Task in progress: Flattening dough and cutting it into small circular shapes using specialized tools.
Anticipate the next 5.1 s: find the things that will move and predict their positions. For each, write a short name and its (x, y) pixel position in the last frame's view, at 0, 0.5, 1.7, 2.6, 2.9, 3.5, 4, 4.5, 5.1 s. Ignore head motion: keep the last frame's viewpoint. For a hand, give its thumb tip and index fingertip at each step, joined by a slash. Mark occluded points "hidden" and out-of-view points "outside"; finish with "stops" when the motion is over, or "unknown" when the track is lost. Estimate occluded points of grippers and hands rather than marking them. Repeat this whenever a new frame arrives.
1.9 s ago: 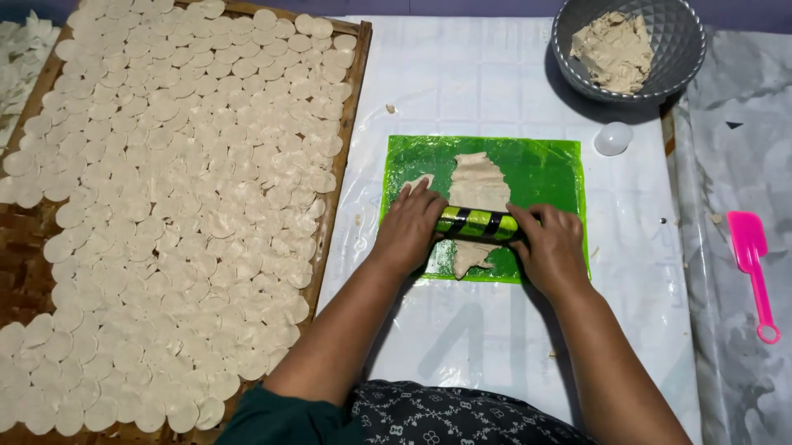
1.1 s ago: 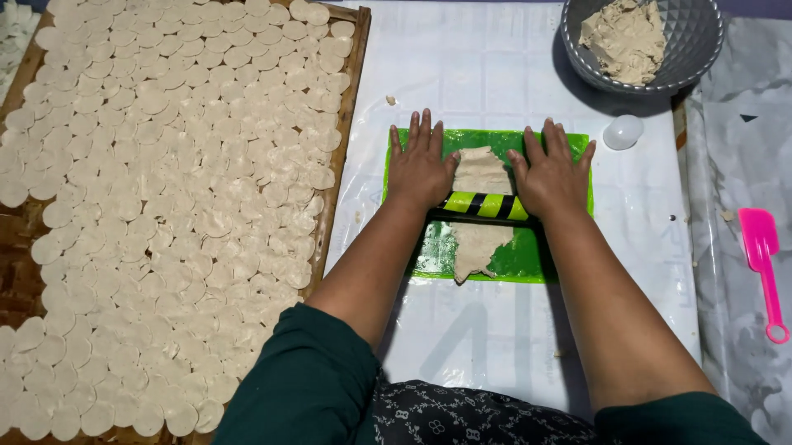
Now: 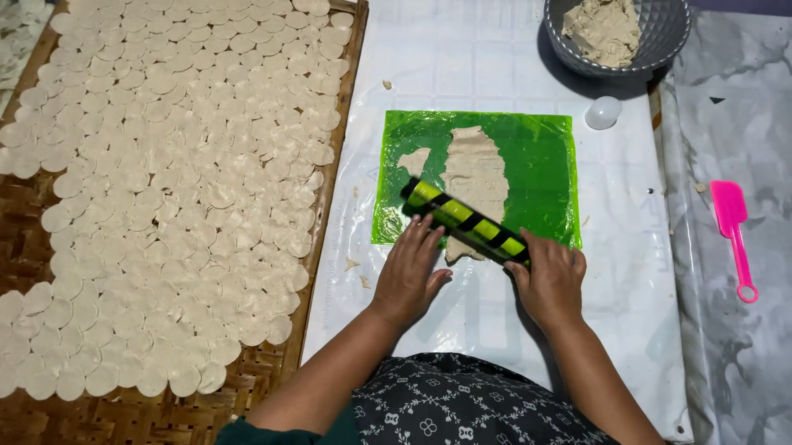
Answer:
green and black striped rolling pin: (470, 225) (546, 186) (473, 185) (470, 236) (470, 212) (479, 197) (473, 234) (472, 209) (478, 144)
left hand: (450, 269)/(440, 224) (470, 204)/(469, 200) (434, 130)/(417, 104) (435, 233)/(425, 198) (437, 180)/(428, 154) (443, 153)/(428, 123) (434, 243)/(432, 211) (426, 218)/(432, 188) (445, 105)/(433, 80)
right hand: (509, 265)/(525, 230) (554, 249)/(581, 224) (496, 135)/(510, 116) (496, 245)/(531, 204) (501, 190)/(518, 161) (504, 158)/(519, 133) (501, 253)/(521, 212) (514, 236)/(523, 202) (502, 105)/(516, 82)

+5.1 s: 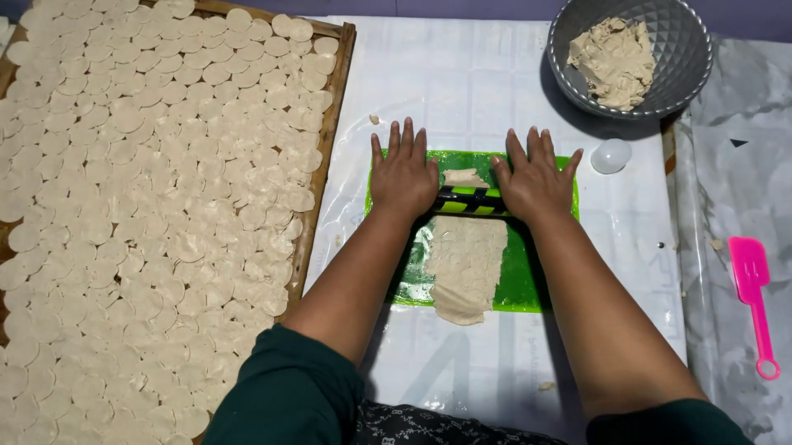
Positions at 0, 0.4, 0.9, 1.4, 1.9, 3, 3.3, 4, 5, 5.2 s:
green and black striped rolling pin: (470, 200) (469, 212) (469, 277) (466, 211) (469, 196) (467, 248) (469, 268) (463, 324) (458, 292) (466, 264)
left hand: (434, 159)/(420, 129) (430, 184)/(418, 148) (426, 302)/(416, 259) (439, 180)/(424, 151) (433, 151)/(416, 116) (430, 188)/(395, 155) (427, 223)/(411, 184) (407, 332)/(410, 294) (424, 284)/(409, 248) (426, 228)/(411, 200)
right hand: (497, 160)/(513, 132) (495, 182)/(510, 153) (489, 307)/(526, 263) (493, 187)/(511, 156) (489, 147)/(507, 116) (503, 192)/(524, 169) (502, 221)/(516, 194) (498, 340)/(533, 300) (497, 284)/(523, 249) (502, 227)/(513, 199)

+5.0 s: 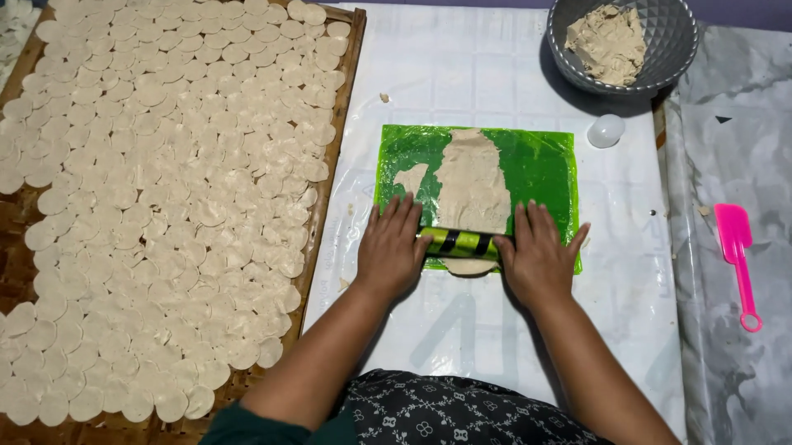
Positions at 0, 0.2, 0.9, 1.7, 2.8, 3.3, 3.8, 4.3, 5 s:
green and black striped rolling pin: (462, 244) (469, 221) (466, 226) (473, 261) (472, 260) (469, 256) (475, 206) (476, 208) (468, 210)
left hand: (430, 234)/(417, 202) (432, 185)/(418, 162) (435, 203)/(417, 173) (435, 277)/(428, 241) (437, 266)/(426, 232) (427, 263)/(423, 232) (443, 173)/(429, 149) (442, 178)/(428, 149) (444, 198)/(428, 162)
right hand: (498, 236)/(523, 206) (503, 184)/(513, 161) (497, 199)/(507, 173) (507, 283)/(519, 237) (500, 274)/(517, 231) (515, 283)/(512, 246) (504, 174)/(512, 150) (503, 172)/(512, 146) (494, 201)/(511, 166)

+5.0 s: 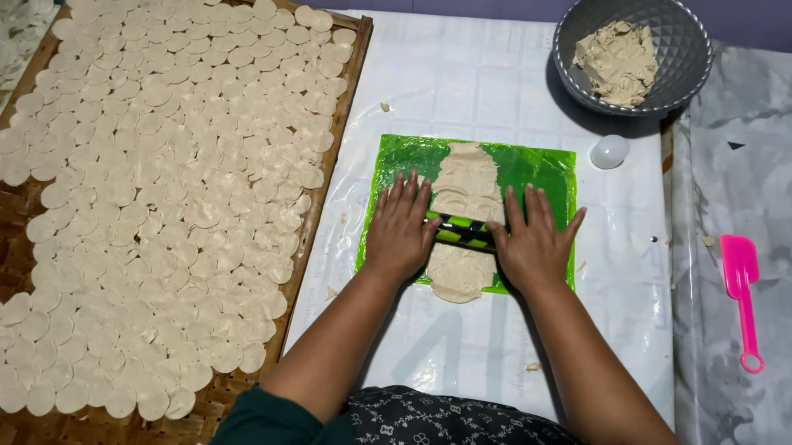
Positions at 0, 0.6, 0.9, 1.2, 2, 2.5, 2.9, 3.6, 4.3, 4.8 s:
green and black striped rolling pin: (464, 231) (476, 189) (469, 218) (457, 247) (477, 171) (471, 196) (468, 209) (479, 157) (469, 168) (477, 140)
left hand: (439, 218)/(425, 179) (445, 135)/(424, 107) (439, 189)/(428, 157) (421, 256)/(417, 216) (449, 130)/(437, 108) (443, 189)/(437, 155) (430, 220)/(420, 182) (450, 116)/(433, 96) (440, 188)/(431, 153) (452, 114)/(441, 110)
right hand: (491, 223)/(512, 188) (508, 127)/(523, 114) (498, 192)/(509, 166) (486, 269)/(498, 233) (500, 127)/(516, 104) (494, 195)/(510, 157) (485, 227)/(512, 186) (499, 112)/(517, 88) (487, 185)/(509, 143) (497, 113)/(505, 102)

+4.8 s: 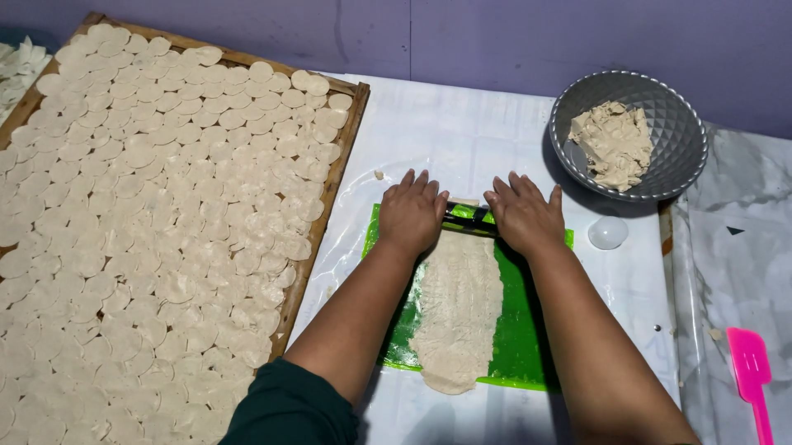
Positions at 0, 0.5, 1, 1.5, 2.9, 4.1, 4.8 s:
green and black striped rolling pin: (470, 219) (468, 210) (459, 247) (463, 220) (456, 271) (457, 219) (470, 220)
left hand: (445, 194)/(433, 186) (425, 219)/(431, 185) (427, 254)/(415, 218) (427, 185)/(421, 170) (427, 278)/(414, 235) (415, 153)/(408, 130) (438, 213)/(429, 183)
right hand: (491, 195)/(498, 182) (495, 233)/(498, 206) (479, 265)/(498, 228) (491, 187)/(495, 172) (474, 290)/(501, 248) (493, 241)/(494, 209) (484, 238)/(515, 196)

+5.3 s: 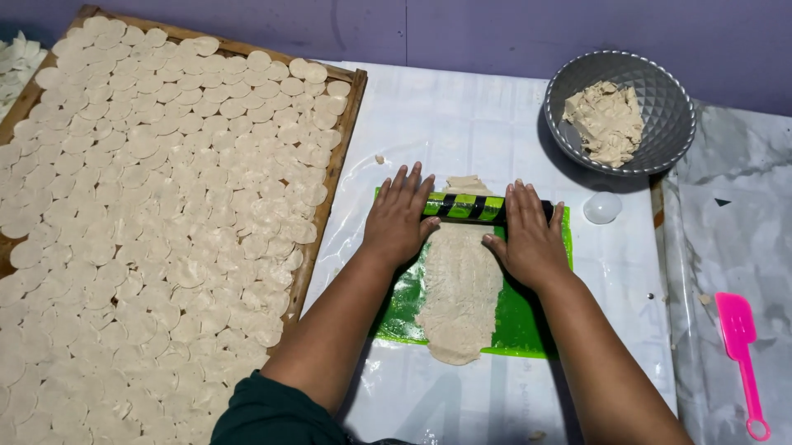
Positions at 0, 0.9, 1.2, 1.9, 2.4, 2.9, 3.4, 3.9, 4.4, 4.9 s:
green and black striped rolling pin: (469, 208) (459, 163) (457, 265) (462, 302) (460, 309) (459, 228) (449, 273) (443, 258) (445, 205) (447, 255)
left hand: (441, 221)/(430, 175) (413, 139)/(400, 114) (420, 244)/(406, 205) (419, 306)/(403, 265) (426, 309)/(402, 267) (431, 171)/(405, 143) (418, 246)/(405, 212) (418, 259)/(402, 219) (420, 158)/(406, 126) (428, 250)/(409, 213)
right hand: (484, 237)/(511, 188) (501, 188)/(508, 159) (487, 286)/(494, 250) (484, 328)/(504, 281) (473, 334)/(506, 286) (479, 188)/(495, 162) (472, 274)/(488, 239) (458, 256)/(484, 215) (462, 151)/(479, 127) (464, 245)/(489, 207)

